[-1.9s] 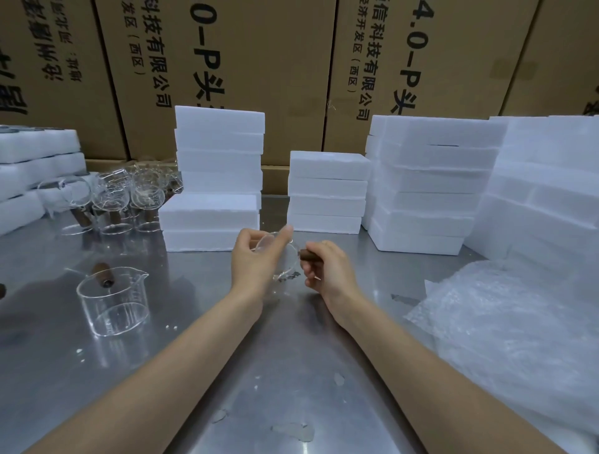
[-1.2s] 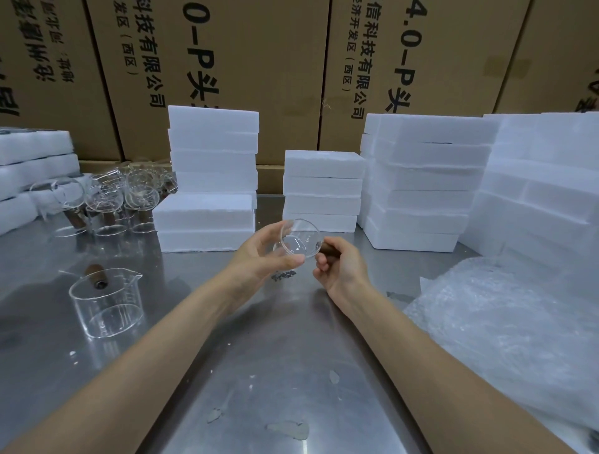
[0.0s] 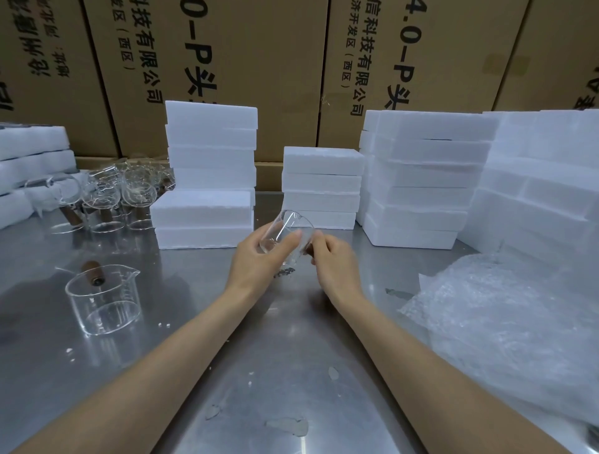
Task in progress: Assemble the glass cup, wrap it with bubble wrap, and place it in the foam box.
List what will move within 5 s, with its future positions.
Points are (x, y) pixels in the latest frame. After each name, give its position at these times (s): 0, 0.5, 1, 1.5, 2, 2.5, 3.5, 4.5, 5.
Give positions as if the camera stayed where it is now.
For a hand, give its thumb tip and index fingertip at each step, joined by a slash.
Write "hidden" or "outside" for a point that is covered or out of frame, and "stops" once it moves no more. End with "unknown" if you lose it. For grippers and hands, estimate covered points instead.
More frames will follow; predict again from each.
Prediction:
left hand: (306, 230)/(298, 223) (315, 233)/(295, 208) (286, 217)/(295, 213) (288, 252)/(297, 211) (311, 227)/(287, 220) (297, 200)/(301, 216) (286, 220)/(288, 228) (300, 245)/(273, 202) (305, 254)/(274, 197)
right hand: (317, 231)/(303, 252) (307, 242)/(305, 266) (305, 251)/(308, 261) (304, 248)/(308, 261) (302, 241)/(299, 265) (319, 235)/(303, 255) (301, 254)/(320, 261) (305, 223)/(284, 238) (305, 228)/(288, 237)

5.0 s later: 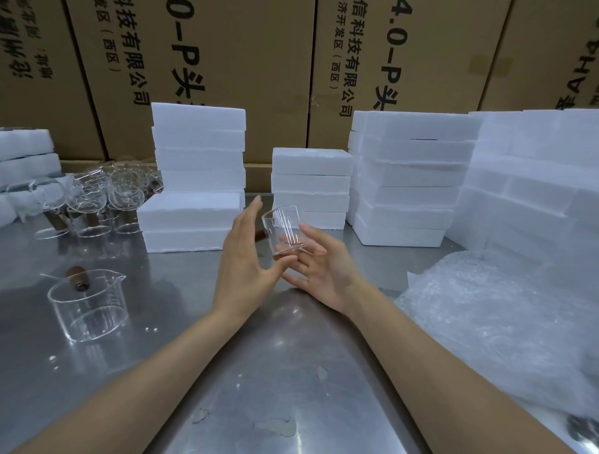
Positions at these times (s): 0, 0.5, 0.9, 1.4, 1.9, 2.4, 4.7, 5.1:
glass cup with wooden handle: (284, 230) (285, 232) (280, 233) (288, 231) (287, 242) (299, 260) hidden hidden
bubble wrap bag: hidden hidden hidden hidden hidden hidden (312, 251) (284, 256)
left hand: (294, 254)/(261, 199) (291, 250)/(256, 196) (288, 247)/(270, 210) (302, 255)/(258, 199) (290, 261)/(280, 220) (300, 270)/(291, 241) (268, 201)/(269, 210) (243, 207)/(242, 222)
right hand: (293, 229)/(277, 239) (286, 230)/(285, 236) (295, 219)/(271, 246) (294, 226)/(280, 240) (322, 221)/(314, 235) (337, 244)/(329, 244) (385, 243)/(389, 250) (365, 222)/(364, 244)

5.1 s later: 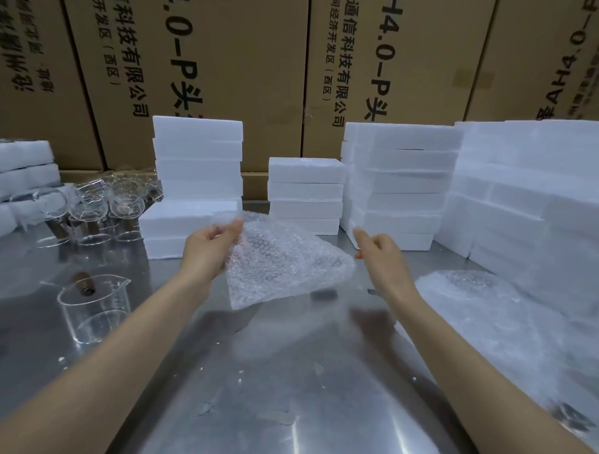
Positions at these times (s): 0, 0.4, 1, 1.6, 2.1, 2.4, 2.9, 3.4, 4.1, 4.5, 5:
glass cup with wooden handle: hidden hidden (297, 274) (295, 273) (303, 272) (310, 266) (291, 233) (292, 237) (294, 242) (296, 236) (295, 242)
bubble wrap bag: (281, 260) (285, 255) (309, 240) (277, 218) (275, 241) (279, 245) (298, 240) (300, 273) (324, 259) (332, 259) (330, 256)
left hand: (242, 214)/(241, 228) (295, 198)/(264, 221) (289, 230)/(298, 215) (241, 240)/(258, 221) (247, 236)/(244, 243) (255, 242)/(250, 247) (272, 208)/(270, 216) (362, 235)/(362, 241) (271, 250)/(294, 221) (296, 260)/(297, 205) (308, 262)/(297, 219)
right hand: (357, 226)/(356, 247) (273, 261)/(300, 229) (346, 224)/(332, 212) (327, 255)/(330, 252) (342, 248)/(335, 260) (346, 230)/(333, 250) (339, 226)/(335, 227) (328, 249)/(321, 255) (341, 234)/(336, 230) unknown

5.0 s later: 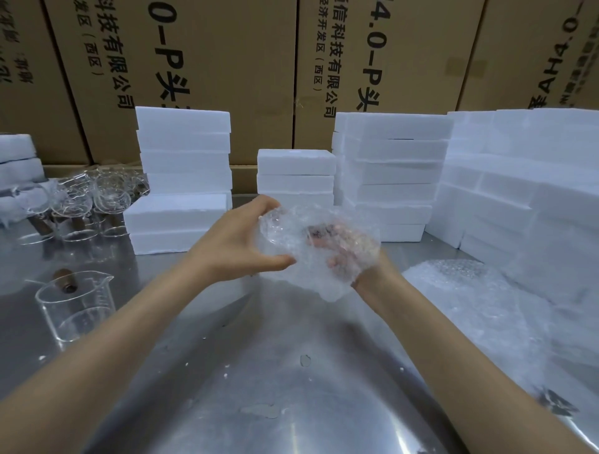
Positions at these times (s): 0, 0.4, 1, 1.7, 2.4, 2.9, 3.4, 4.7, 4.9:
glass cup with wooden handle: (283, 234) (248, 235) (289, 267) (288, 271) (293, 283) (281, 284) (282, 283) (292, 280) (294, 281)
bubble wrap bag: (318, 248) (279, 199) (310, 236) (305, 243) (298, 256) (275, 264) (278, 277) (293, 272) (297, 277)
left hand: (295, 254)/(284, 211) (266, 216)/(272, 224) (299, 278)/(299, 241) (289, 253)/(285, 247) (294, 258)/(295, 259) (295, 273)/(291, 259) (301, 258)/(298, 257) (290, 302)/(282, 295) (300, 294)/(292, 276)

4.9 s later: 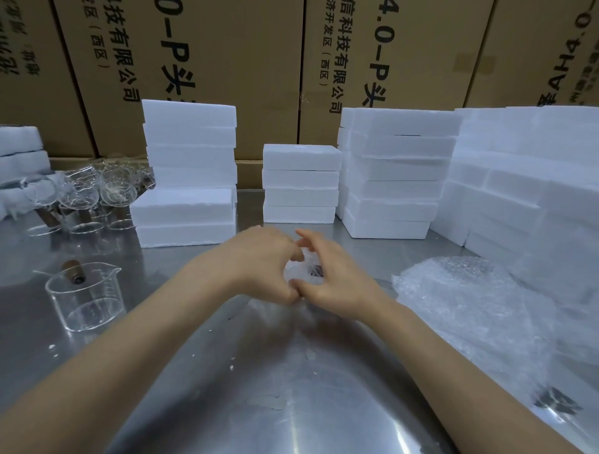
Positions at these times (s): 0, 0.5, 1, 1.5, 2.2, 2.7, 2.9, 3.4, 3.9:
glass cup with wooden handle: (299, 276) (285, 278) (260, 292) (260, 292) (260, 292) (260, 292) (260, 292) (258, 302) (290, 220)
bubble wrap bag: (303, 271) (279, 278) (258, 296) (258, 296) (258, 296) (258, 296) (258, 296) (254, 306) (288, 222)
white foam box lid: (183, 206) (183, 206) (183, 206) (193, 206) (281, 234) (289, 240) (298, 239) (213, 188) (205, 185)
white foam box base: (186, 235) (186, 235) (186, 235) (196, 232) (292, 268) (281, 272) stops
left hand: (305, 288)/(298, 271) (302, 261)/(298, 258) (150, 221)/(106, 221) (153, 214)/(145, 217) (223, 231)/(226, 252) (265, 252)/(231, 209) (271, 260)/(256, 219) (177, 211)/(198, 214) (166, 211)/(199, 216)
right hand: (290, 282)/(293, 229) (298, 259)/(294, 223) (278, 215)/(275, 222) (244, 217)/(239, 217) (330, 238)/(332, 243) (321, 261)/(314, 233) (283, 295)/(265, 254) (265, 313)/(266, 266) (319, 213)/(310, 205)

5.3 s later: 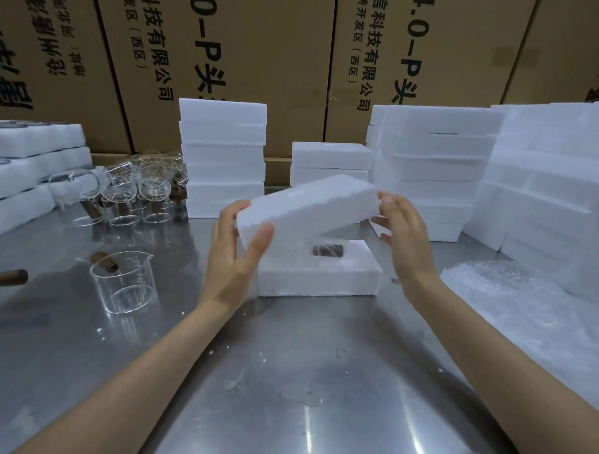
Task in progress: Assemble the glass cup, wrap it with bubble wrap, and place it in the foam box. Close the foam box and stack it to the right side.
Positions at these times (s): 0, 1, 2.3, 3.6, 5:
white foam box lid: (308, 210) (316, 232) (315, 238) (331, 113) (330, 115)
white foam box base: (318, 274) (318, 274) (317, 277) (332, 136) (330, 139)
left hand: (268, 225)/(256, 201) (271, 227)/(266, 198) (261, 213)/(276, 220) (302, 98)/(303, 111) (286, 140)/(276, 150)
right hand: (384, 195)/(373, 191) (361, 223)/(367, 205) (355, 225)/(364, 221) (359, 103)/(364, 103) (336, 100)/(344, 103)

